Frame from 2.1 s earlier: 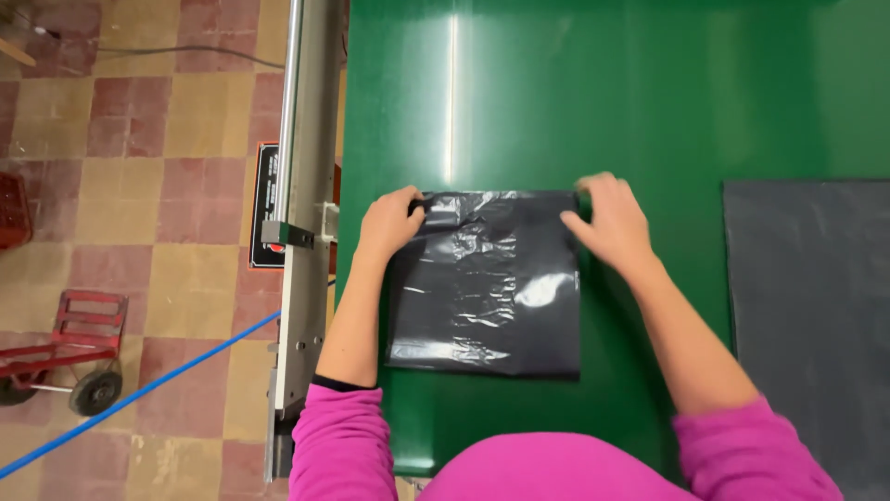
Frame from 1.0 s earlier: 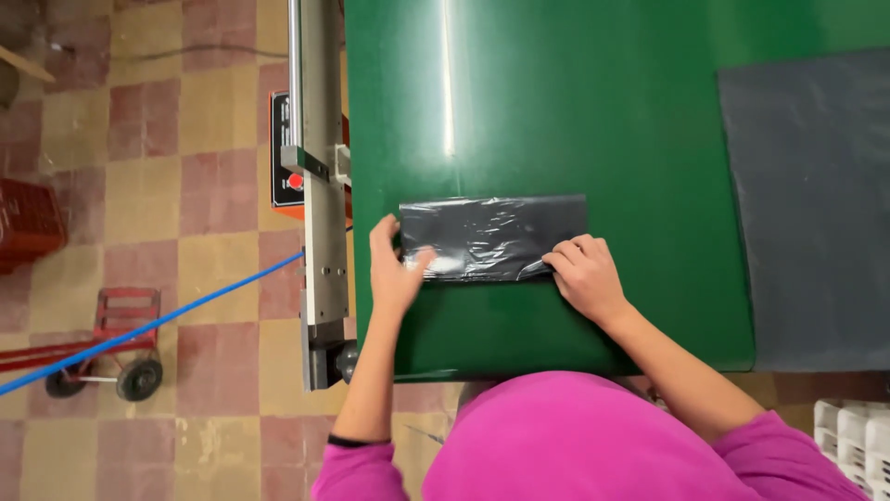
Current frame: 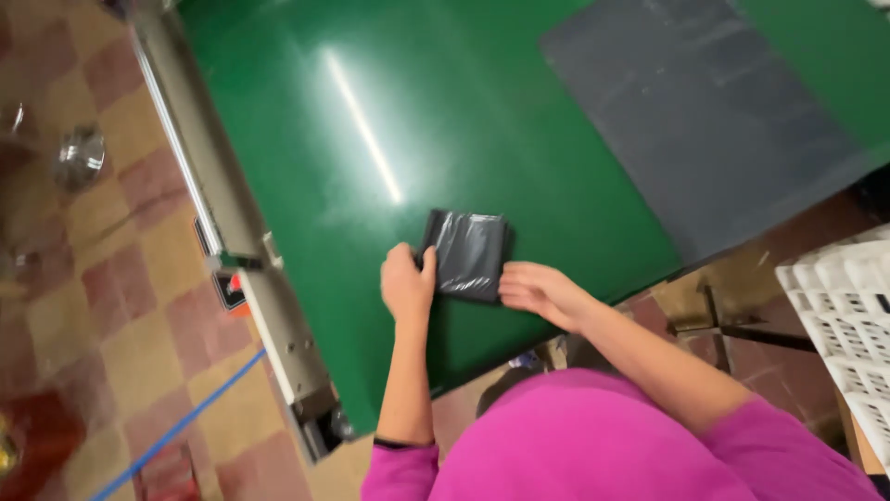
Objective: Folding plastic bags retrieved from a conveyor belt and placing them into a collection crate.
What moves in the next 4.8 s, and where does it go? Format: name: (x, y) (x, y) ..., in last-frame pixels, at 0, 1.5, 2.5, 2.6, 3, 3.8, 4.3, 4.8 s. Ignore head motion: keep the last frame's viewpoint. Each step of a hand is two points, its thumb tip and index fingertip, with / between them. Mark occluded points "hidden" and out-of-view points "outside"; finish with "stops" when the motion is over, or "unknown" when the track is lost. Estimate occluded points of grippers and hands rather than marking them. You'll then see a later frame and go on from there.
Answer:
black plastic bag: (702, 118) (636, 149) (649, 168) (651, 168) (661, 165) (726, 165) (468, 251) (476, 249)
left hand: (430, 250)/(411, 255) (570, 86)/(565, 92) (554, 146)/(583, 145) (573, 150)/(572, 150) (638, 220)/(635, 211) (699, 150)/(683, 141) (428, 249)/(408, 254) (449, 242)/(422, 239)
right hand: (524, 282)/(509, 276) (736, 38)/(729, 51) (775, 131)/(773, 119) (772, 149)/(768, 139) (685, 210)/(672, 177) (734, 184)/(744, 176) (480, 259)/(479, 236) (483, 256)/(493, 204)

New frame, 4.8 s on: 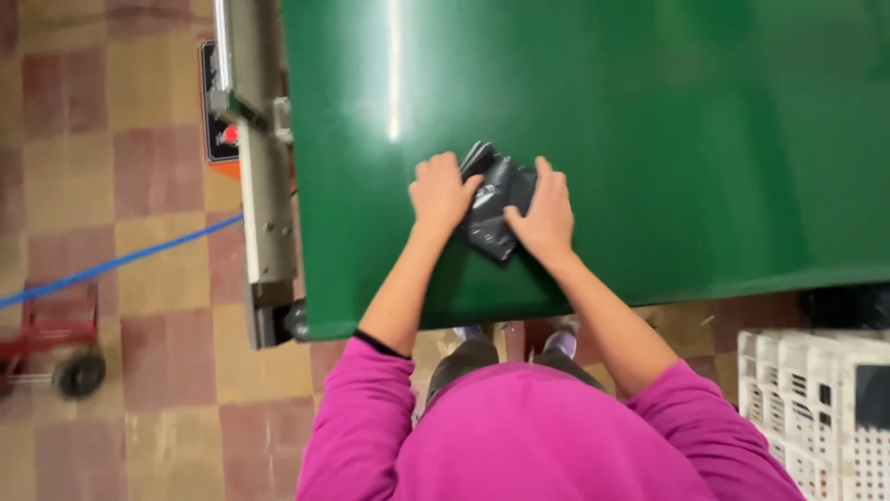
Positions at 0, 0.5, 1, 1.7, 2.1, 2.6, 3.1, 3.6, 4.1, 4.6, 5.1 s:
black plastic bag: (495, 200) (740, 289) outside outside stops
black plastic bag: hidden hidden hidden outside outside outside (782, 161) (736, 177) (704, 164) (724, 155) (726, 181)
left hand: (479, 180)/(453, 166) (781, 298)/(815, 277) (781, 346)/(788, 325) (662, 300)/(629, 311) (581, 269)/(558, 277) (630, 311)/(656, 248) (732, 295)/(745, 287) (722, 129)/(722, 131) (652, 81)/(636, 88) (675, 112)/(682, 126) (642, 177)/(620, 147)
right hand: (508, 208)/(542, 160) (766, 307)/(794, 274) outside outside (712, 280)/(701, 271) (728, 293)/(738, 284) (748, 335)/(765, 312) (860, 220)/(881, 190) (793, 109)/(828, 74) (814, 99)/(826, 85) (773, 239)/(779, 227)

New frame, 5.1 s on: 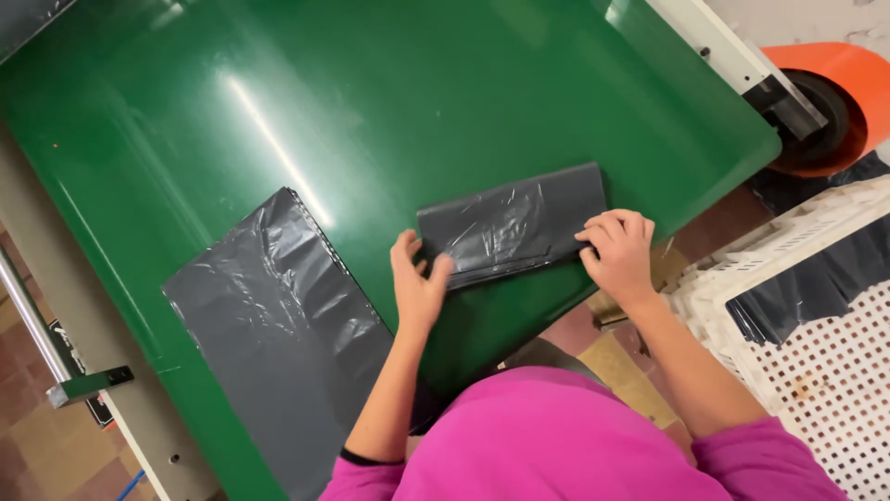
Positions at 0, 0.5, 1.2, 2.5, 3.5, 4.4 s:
black plastic bag: (512, 225) (532, 227) (569, 220) stops
black plastic bag: (285, 341) (285, 341) (285, 341) (322, 365) (288, 295) (288, 350)
left hand: (443, 260)/(419, 233) (485, 299)/(482, 293) (544, 198)/(515, 204) outside (244, 309)/(230, 301) (274, 431)/(266, 426)
right hand: (589, 245)/(584, 237) (527, 299)/(505, 261) (597, 231)/(573, 229) (411, 401)/(402, 367) (265, 217)/(258, 206) (312, 402)/(271, 391)

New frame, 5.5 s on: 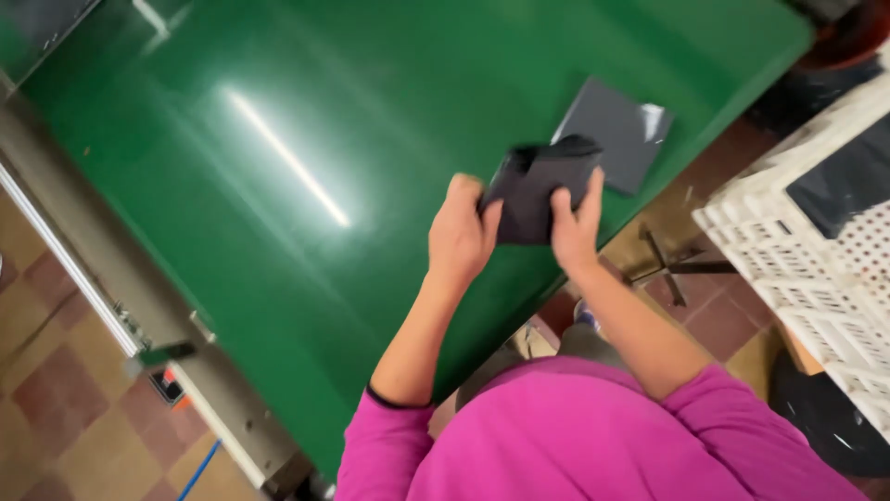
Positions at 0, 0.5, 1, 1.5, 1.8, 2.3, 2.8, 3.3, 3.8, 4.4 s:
black plastic bag: (538, 192) (604, 141) (723, 116) (887, 144) (861, 155) outside stops
black plastic bag: hidden hidden hidden hidden hidden hidden outside outside outside (605, 97)
left hand: (496, 200)/(479, 192) (592, 113)/(569, 112) (769, 84)/(776, 52) (793, 178)/(791, 144) (718, 218)/(701, 201) (579, 269)/(573, 292) (482, 334)/(475, 330) (567, 314)/(541, 266) (620, 247)/(605, 189) (602, 157)/(596, 156)
right hand: (557, 190)/(582, 165) (635, 133)/(680, 100) (762, 108)/(792, 58) outside outside (752, 174)/(754, 158) (633, 204)/(639, 195) (649, 199)/(659, 187) (692, 186)/(673, 188) (751, 119)/(744, 84)

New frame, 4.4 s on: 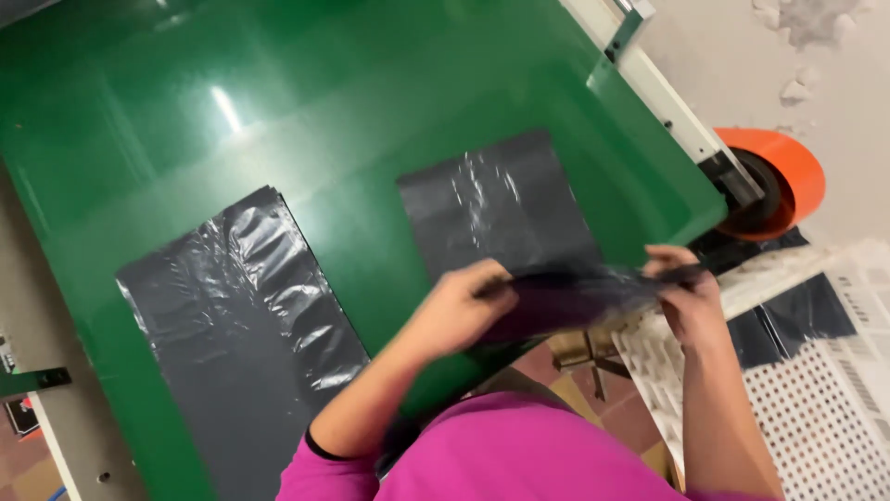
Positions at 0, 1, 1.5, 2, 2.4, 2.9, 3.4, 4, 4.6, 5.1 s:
black plastic bag: (515, 244) (511, 215) (514, 255) (527, 262) (522, 271) (504, 263) (511, 253) stops
black plastic bag: (250, 341) (250, 341) (250, 341) (250, 341) (250, 341) (250, 341) (250, 341) (262, 356) (226, 385) (245, 319)
left hand: (505, 294)/(502, 290) (502, 232)/(493, 210) (410, 270)/(423, 261) (519, 272)/(500, 230) (474, 339)/(462, 300) (464, 244)/(473, 277) (470, 235)/(454, 251) outside outside (148, 333)/(126, 324)
right hand: (650, 280)/(652, 246) (522, 154)/(520, 143) (583, 273)/(579, 266) (479, 261)/(486, 216) (538, 274)/(535, 236) (524, 297)/(511, 293) (540, 254)/(540, 265) (416, 434)/(414, 413) (351, 341)/(343, 354) (245, 234)/(244, 204)

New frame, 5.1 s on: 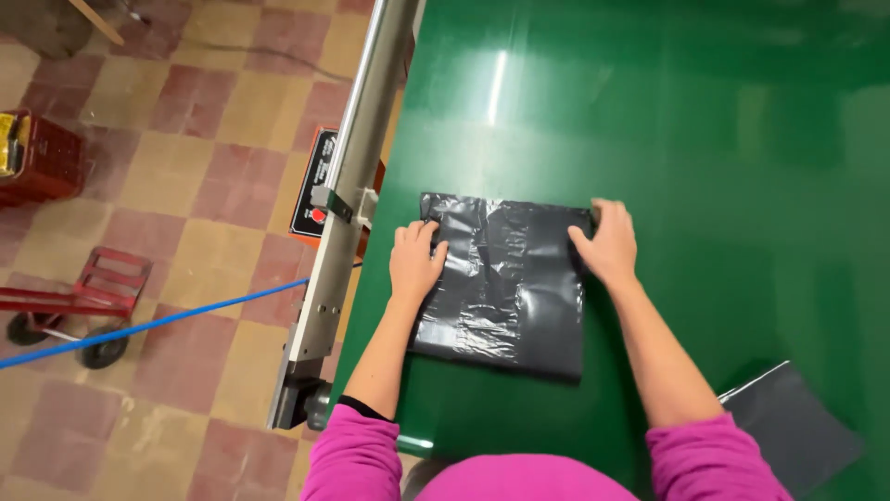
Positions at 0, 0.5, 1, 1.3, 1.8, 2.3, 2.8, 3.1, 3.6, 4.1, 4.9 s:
black plastic bag: (501, 284) (496, 284) (473, 334) (478, 340) (524, 351) (539, 351) (814, 442) (787, 432) outside outside outside
left hand: (445, 244)/(436, 225) (496, 272)/(494, 261) (391, 319)/(386, 295) (415, 379)/(411, 371) (494, 304)/(491, 328) (531, 322)/(516, 308) (811, 405)/(786, 388) (795, 402)/(773, 386) outside outside outside
right hand: (571, 227)/(592, 204) (547, 234)/(550, 221) (535, 380)/(533, 370) (483, 399)/(474, 364) (536, 386)/(529, 368) (557, 374)/(545, 365) (872, 482)/outside (837, 457)/outside outside outside outside

